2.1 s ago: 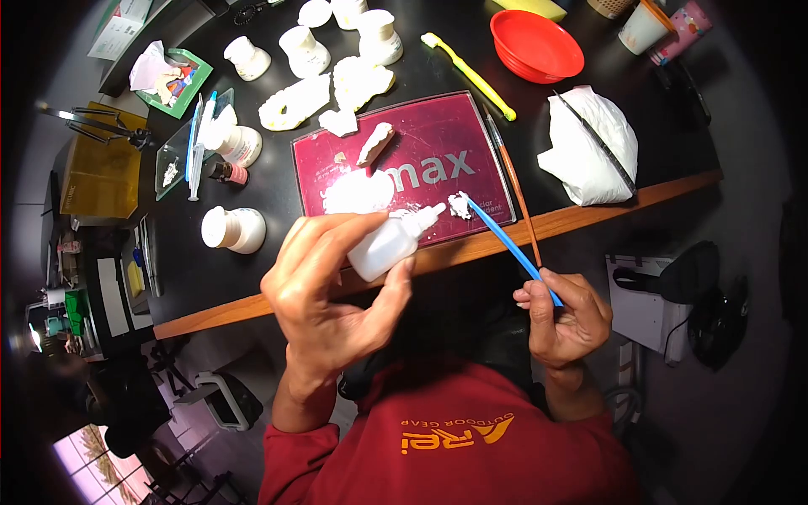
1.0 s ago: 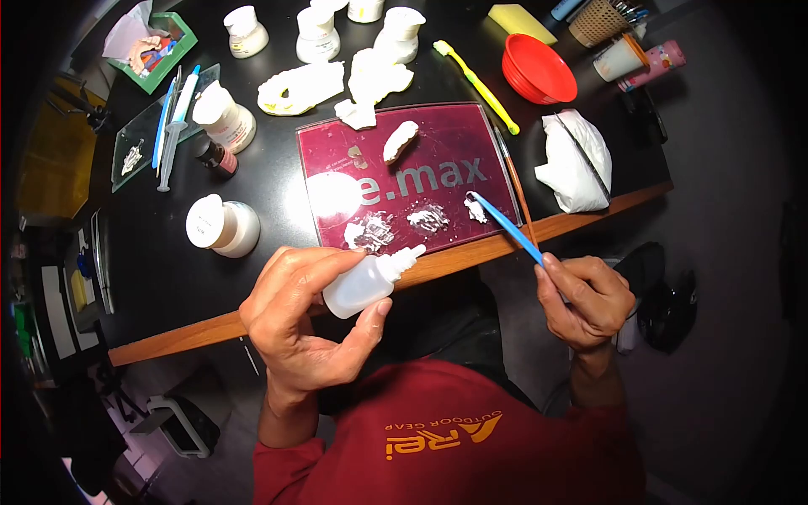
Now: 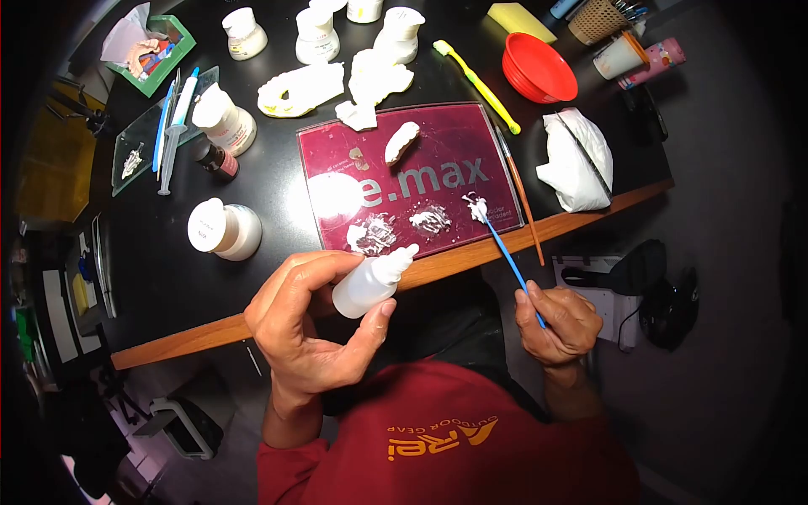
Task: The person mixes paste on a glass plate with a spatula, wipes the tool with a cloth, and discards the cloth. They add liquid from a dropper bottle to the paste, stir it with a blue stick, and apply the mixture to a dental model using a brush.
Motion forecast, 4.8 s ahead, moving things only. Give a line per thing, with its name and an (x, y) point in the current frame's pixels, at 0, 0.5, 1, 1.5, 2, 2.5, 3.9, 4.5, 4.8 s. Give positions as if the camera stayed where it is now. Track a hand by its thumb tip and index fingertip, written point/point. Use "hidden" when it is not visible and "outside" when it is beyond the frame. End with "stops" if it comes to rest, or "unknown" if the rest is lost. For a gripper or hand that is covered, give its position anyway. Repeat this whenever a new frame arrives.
small translucent dropper bottle: (370, 284) (370, 281) (423, 160) (443, 103) (455, 70) stops
blue plastic spatula: (511, 265) (512, 263) (516, 262) (525, 264) (530, 261) (522, 255) stops
white flip-top powder jar: (225, 230) (225, 230) (225, 230) (225, 230) (225, 230) (225, 230) (180, 243) stops
left hand: (377, 304)/(353, 261) (380, 300)/(352, 255) (429, 191)/(419, 138) (456, 81)/(441, 58) (376, 55)/(378, 12) (142, 196)/(143, 173) (185, 249)/(163, 226) stops
right hand: (518, 294)/(525, 282) (523, 292)/(530, 280) (528, 293)/(536, 282) (537, 292)/(545, 284) (540, 288)/(547, 281) (534, 284)/(540, 279) stops

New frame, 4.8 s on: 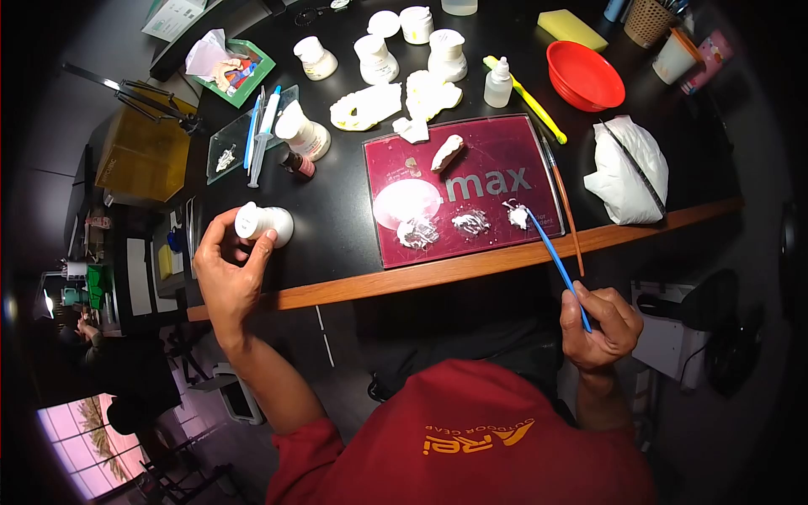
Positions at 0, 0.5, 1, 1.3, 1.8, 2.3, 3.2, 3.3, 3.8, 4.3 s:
blue plastic spatula: (559, 266) (559, 265) (558, 270) (553, 272) (570, 260) (579, 260) (591, 266) (586, 267) (585, 268) (576, 269)
small piece of white tissue: (410, 129) (410, 129) (410, 129) (410, 129) (410, 129) (452, 154) (531, 210) (530, 211) (527, 214) (509, 222)
left hand: (270, 232)/(251, 213) (270, 232)/(250, 210) (272, 230)/(244, 200) (251, 227)/(217, 200) (371, 165)/(366, 148) (404, 123)/(402, 117) (509, 223)/(526, 211) (509, 225)/(526, 212) (508, 217)/(520, 212) (505, 240)/(498, 243)
right hand: (567, 295)/(574, 285) (566, 294)/(573, 284) (563, 294)/(571, 283) (557, 296)/(562, 287) (576, 287)/(583, 282) (583, 286)/(594, 278) (596, 288)/(608, 280) (591, 290)/(602, 282) (589, 289)/(599, 282) (581, 290)/(592, 284)

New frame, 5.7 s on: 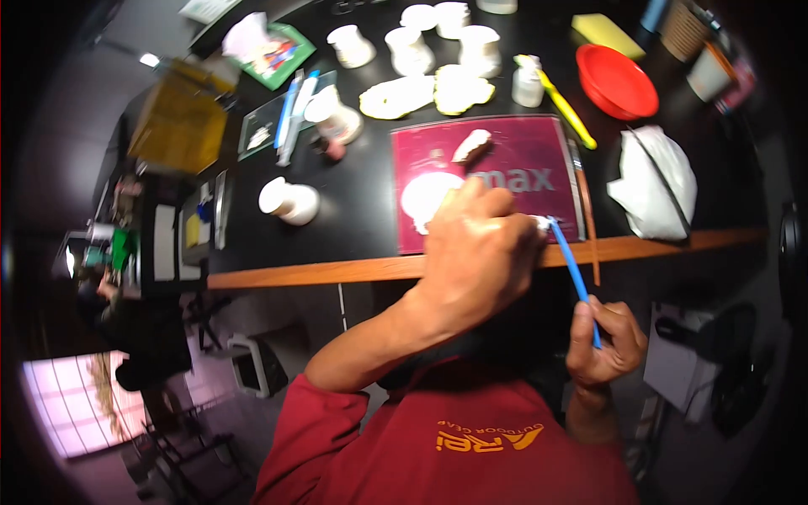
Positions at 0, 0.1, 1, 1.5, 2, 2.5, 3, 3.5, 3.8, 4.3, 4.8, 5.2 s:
blue plastic spatula: (577, 280) (577, 279) (580, 280) (578, 283) (587, 279) (597, 272) (606, 257) (611, 253) (610, 255) (602, 256) (590, 265) (602, 268)
white flip-top powder jar: (289, 202) (289, 202) (289, 202) (289, 202) (289, 202) (289, 202) (267, 225) (259, 257) (257, 258) (251, 245) (256, 209) (243, 210)
small piece of white tissue: (540, 225) (541, 224) (519, 209) (524, 211) (542, 189) stops
left hand: (533, 233)/(526, 232) (532, 234)/(527, 234) (507, 220)/(515, 210) (515, 224)/(517, 217) (527, 193)/(532, 176) (280, 193)/(228, 176) (254, 223)/(238, 180) (226, 272)/(258, 207) (228, 275)/(255, 207) (240, 245)/(246, 210) (244, 204)/(244, 180) (299, 110)/(296, 79)
right hand: (584, 302)/(590, 302) (585, 303)/(590, 303) (584, 306)/(594, 300) (581, 307)/(591, 302) (593, 307)/(601, 305) (604, 307)/(609, 304) (613, 294)/(618, 283) (618, 287)/(619, 279) (617, 289)/(618, 280) (610, 291)/(613, 286) (600, 295)/(607, 289) (610, 299)/(616, 293)

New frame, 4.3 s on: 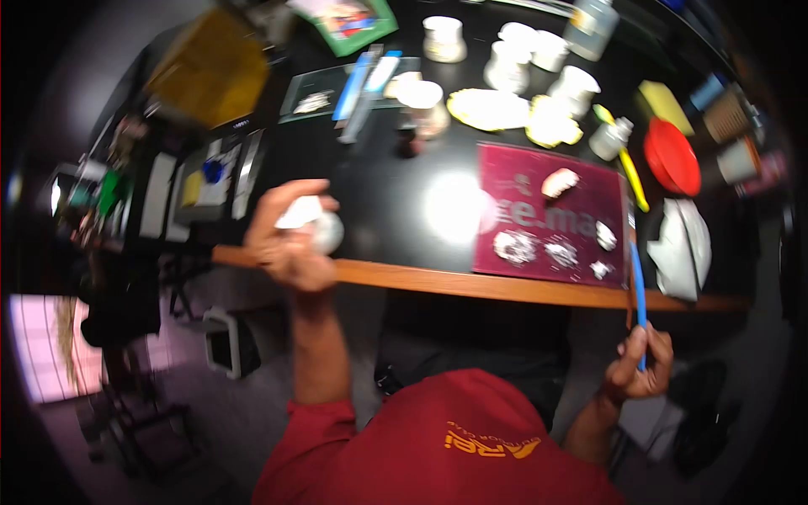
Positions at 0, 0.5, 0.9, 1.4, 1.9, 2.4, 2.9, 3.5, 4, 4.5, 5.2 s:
blue plastic spatula: (640, 303) (628, 308) (636, 312) (630, 324) (626, 317) (628, 310) (633, 308) (573, 353) (528, 335) (578, 327) (607, 326)
white flip-top powder jar: (314, 227) (310, 182) stops
white flip-top powder jar: (508, 68) (508, 68) (508, 68) (509, 67) (435, 170) (415, 245) (417, 247) (442, 275) (472, 289) (461, 268) (431, 254)
left hand: (304, 225)/(314, 183) (296, 173)/(302, 145) (439, 92)/(446, 58) (517, 63)/(510, 37) (413, 150)/(441, 92) (401, 228)/(416, 188) (376, 250)/(383, 165) (425, 245)/(450, 220) (472, 271)/(481, 238) (448, 239)/(463, 218) (434, 221)/(451, 205)
right hand: (641, 331)/(645, 329) (632, 334)/(639, 330) (638, 338)/(644, 334) (632, 344)/(639, 342) (627, 338)/(636, 335) (633, 338)/(637, 333) (635, 336)/(640, 330) (602, 378)/(618, 373) (536, 342)/(539, 341) (607, 336)/(606, 341) (596, 349)/(610, 340)

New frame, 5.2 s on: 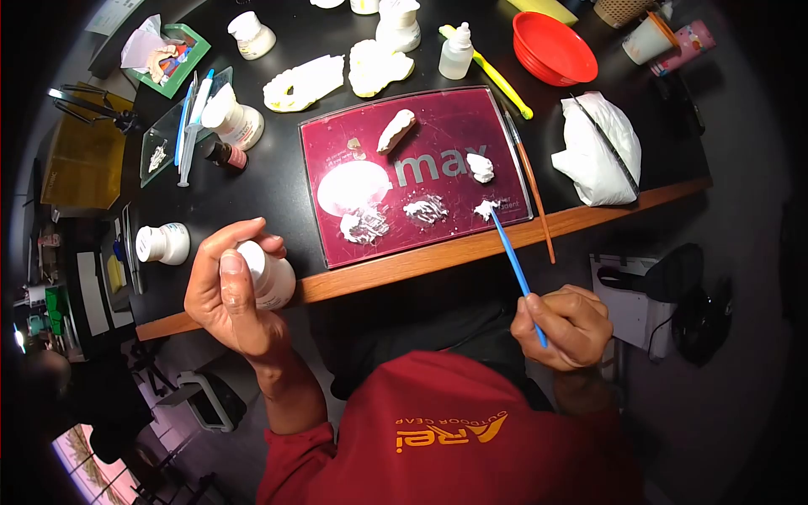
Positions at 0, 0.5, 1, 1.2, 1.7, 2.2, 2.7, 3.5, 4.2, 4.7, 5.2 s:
blue plastic spatula: (520, 275) (516, 273) (512, 276) (536, 264) (547, 236) (533, 243) (548, 241) (504, 250) (514, 241) (508, 247) (509, 246)
white flip-top powder jar: (265, 275) (262, 276) (250, 262) (235, 218) (287, 16) (324, 27) stops
left hand: (228, 252)/(254, 221) (240, 251)/(252, 223) (223, 234)/(246, 207) (201, 210)/(234, 156) (310, 11)/outside (330, 25)/outside (228, 158)/(227, 106) (269, 241)/(266, 215) stops
right hand: (519, 304)/(526, 294) (518, 301)/(521, 300) (517, 300)/(521, 303) (544, 294)/(555, 293) (579, 267)/(584, 265) (557, 280)/(553, 238) (568, 266)/(551, 234) (521, 283)/(513, 252) (523, 270)/(521, 240) (520, 274)/(512, 247) (522, 272)/(517, 247)

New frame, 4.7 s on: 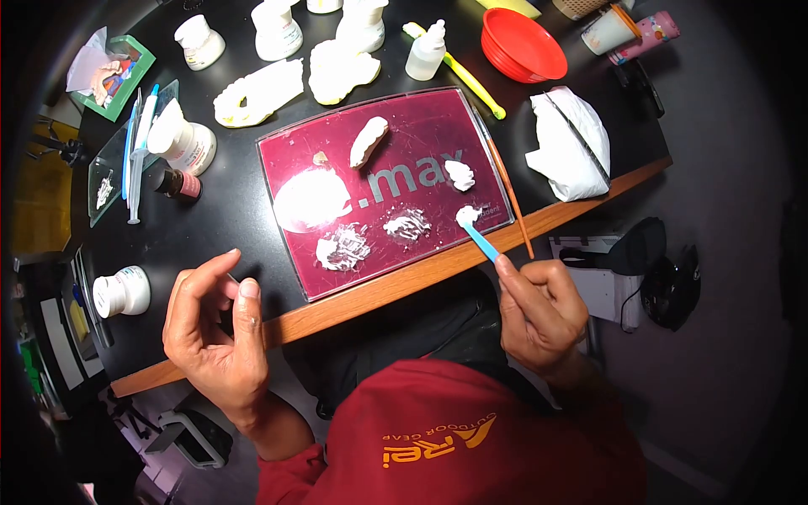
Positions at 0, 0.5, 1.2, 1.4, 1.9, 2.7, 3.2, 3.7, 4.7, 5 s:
blue plastic spatula: (492, 254) (495, 253) (501, 242) (497, 248) (498, 248) (487, 253) (501, 242) (501, 239) (556, 58) (605, 84)
right hand: (506, 278)/(499, 254) (508, 277)/(505, 254) (510, 269)/(507, 245) (509, 271)/(504, 249) (511, 270)/(506, 245) (508, 280)/(499, 259) (514, 268)/(511, 244) (514, 264)/(511, 240) (574, 59)/(570, 55) (623, 105)/(615, 94)

